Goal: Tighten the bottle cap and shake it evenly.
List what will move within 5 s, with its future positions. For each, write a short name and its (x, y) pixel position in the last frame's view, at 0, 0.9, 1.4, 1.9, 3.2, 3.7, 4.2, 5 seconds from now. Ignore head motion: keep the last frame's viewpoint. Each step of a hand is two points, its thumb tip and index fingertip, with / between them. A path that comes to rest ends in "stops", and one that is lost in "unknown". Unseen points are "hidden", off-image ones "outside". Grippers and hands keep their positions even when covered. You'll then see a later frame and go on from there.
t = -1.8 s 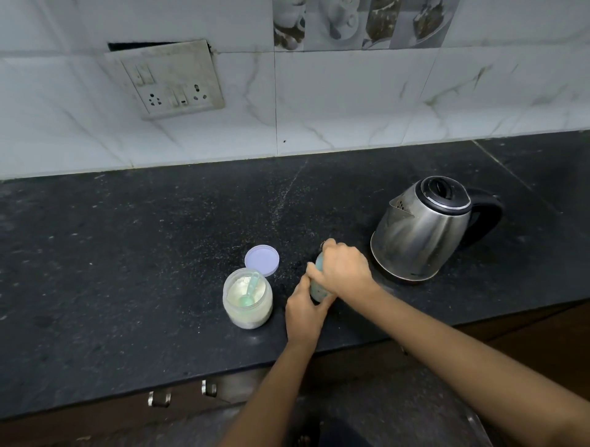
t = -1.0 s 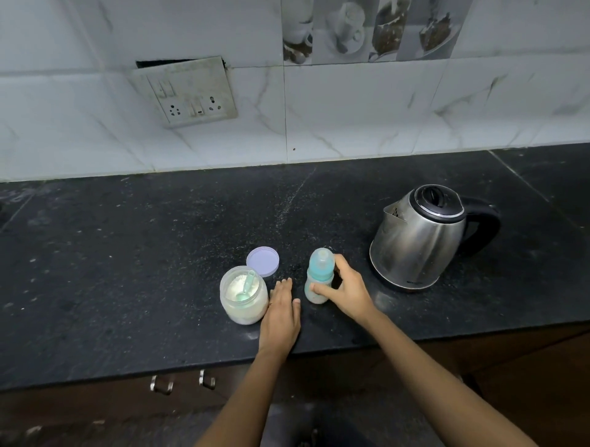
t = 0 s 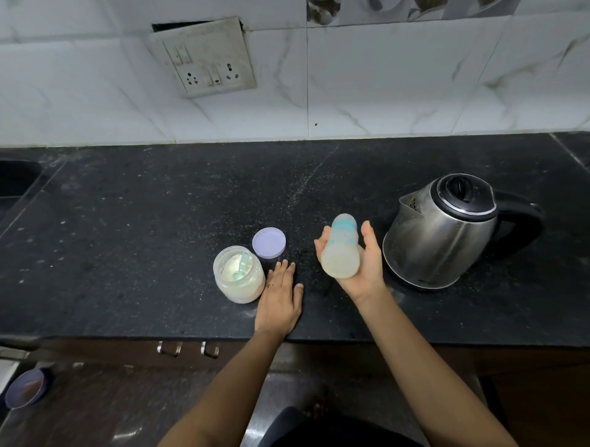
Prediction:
baby bottle with teal collar and clear cap: (342, 247) (351, 257) (350, 263) (352, 249) (350, 257) (350, 251) (341, 256) (339, 255)
right hand: (357, 219)/(329, 222) (346, 224)/(327, 228) (356, 226)/(327, 230) (359, 221)/(328, 225) (357, 226)/(334, 227) (362, 227)/(334, 224) (361, 228)/(323, 227) (349, 230)/(323, 226)

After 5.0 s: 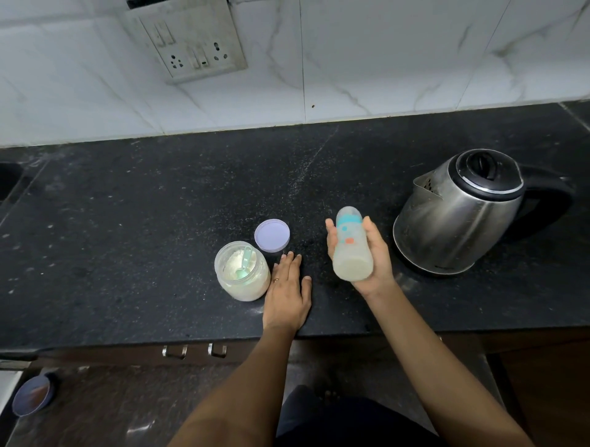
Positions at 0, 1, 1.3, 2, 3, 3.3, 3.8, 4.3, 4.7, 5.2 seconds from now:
baby bottle with teal collar and clear cap: (351, 245) (359, 247) (359, 247) (351, 235) (346, 239) (347, 228) (339, 237) (351, 218) (332, 231) (348, 216)
right hand: (362, 218)/(330, 216) (358, 213)/(331, 213) (353, 215)/(327, 213) (366, 210)/(339, 203) (344, 215)/(347, 188) (346, 205)/(348, 178) (337, 213)/(339, 178) (355, 197)/(357, 174) (332, 210)/(334, 172) (353, 197)/(364, 171)

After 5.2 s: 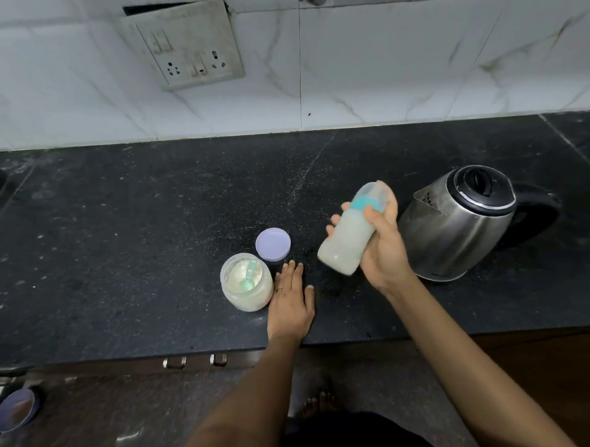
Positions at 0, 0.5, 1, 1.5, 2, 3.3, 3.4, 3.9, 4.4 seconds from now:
baby bottle with teal collar and clear cap: (353, 229) (344, 245) (349, 254) (360, 242) (340, 278) (358, 250) (359, 248) (359, 239) (356, 257)
right hand: (359, 212)/(368, 185) (345, 226)/(353, 195) (350, 234)/(357, 198) (365, 224)/(372, 203) (337, 257)/(344, 224) (370, 214)/(345, 218) (369, 212)/(348, 218) (375, 211)/(347, 213) (363, 233)/(336, 225)

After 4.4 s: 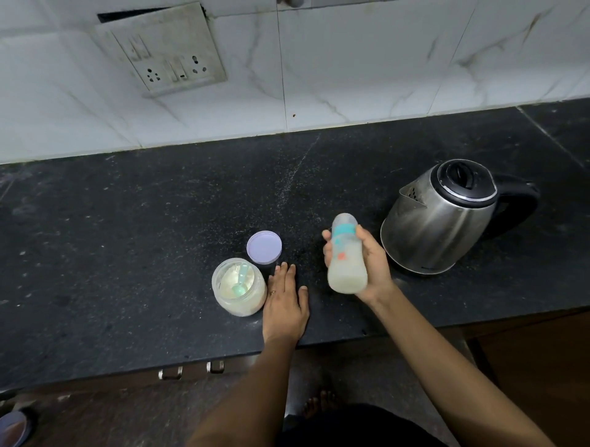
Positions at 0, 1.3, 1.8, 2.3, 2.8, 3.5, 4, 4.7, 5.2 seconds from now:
baby bottle with teal collar and clear cap: (347, 255) (339, 255) (343, 263) (338, 271) (330, 269) (339, 289) (336, 270) (330, 257) (340, 273)
right hand: (352, 231)/(325, 225) (344, 226)/(321, 219) (344, 232)/(321, 227) (336, 239)/(312, 231) (334, 237)/(312, 233) (333, 257)/(314, 245) (342, 225)/(312, 242) (344, 225)/(311, 224) (338, 247)/(318, 243)

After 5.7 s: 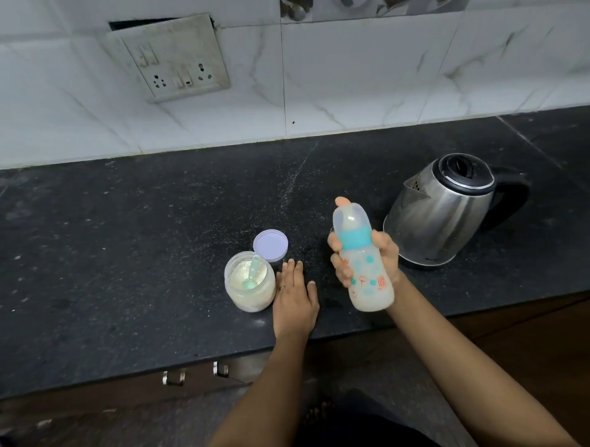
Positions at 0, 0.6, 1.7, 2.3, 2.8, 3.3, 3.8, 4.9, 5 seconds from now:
baby bottle with teal collar and clear cap: (362, 259) (357, 264) (345, 250) (352, 249) (358, 249) (353, 237) (349, 243) (360, 235) (356, 236)
right hand: (352, 220)/(326, 222) (354, 229)/(325, 223) (357, 212)/(324, 227) (357, 213)/(340, 226) (361, 222)/(335, 228) (357, 215)/(347, 216) (357, 221)/(337, 216) (347, 223)/(373, 190) (345, 224)/(374, 187)

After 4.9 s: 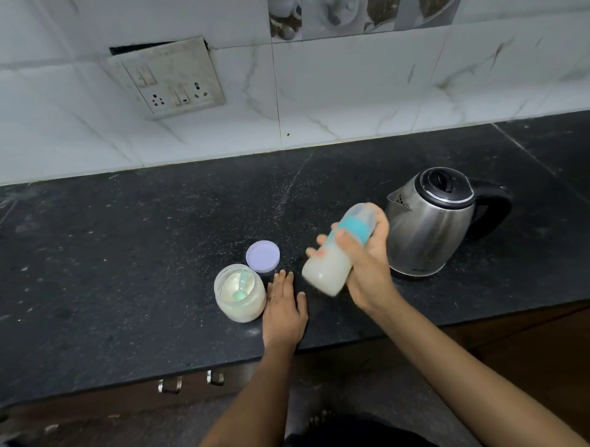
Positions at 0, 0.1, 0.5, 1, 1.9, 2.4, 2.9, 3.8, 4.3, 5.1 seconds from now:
baby bottle with teal collar and clear cap: (339, 250) (336, 251) (326, 272) (330, 239) (331, 243) (333, 238) (325, 250) (326, 248) (329, 251) (338, 245)
right hand: (325, 239)/(353, 206) (323, 240)/(354, 204) (307, 268)/(334, 215) (316, 225)/(346, 191) (318, 227)/(347, 196) (318, 222)/(346, 194) (328, 216)/(311, 226) (331, 226)/(323, 226) (325, 229)/(327, 220) (336, 227)/(339, 218)

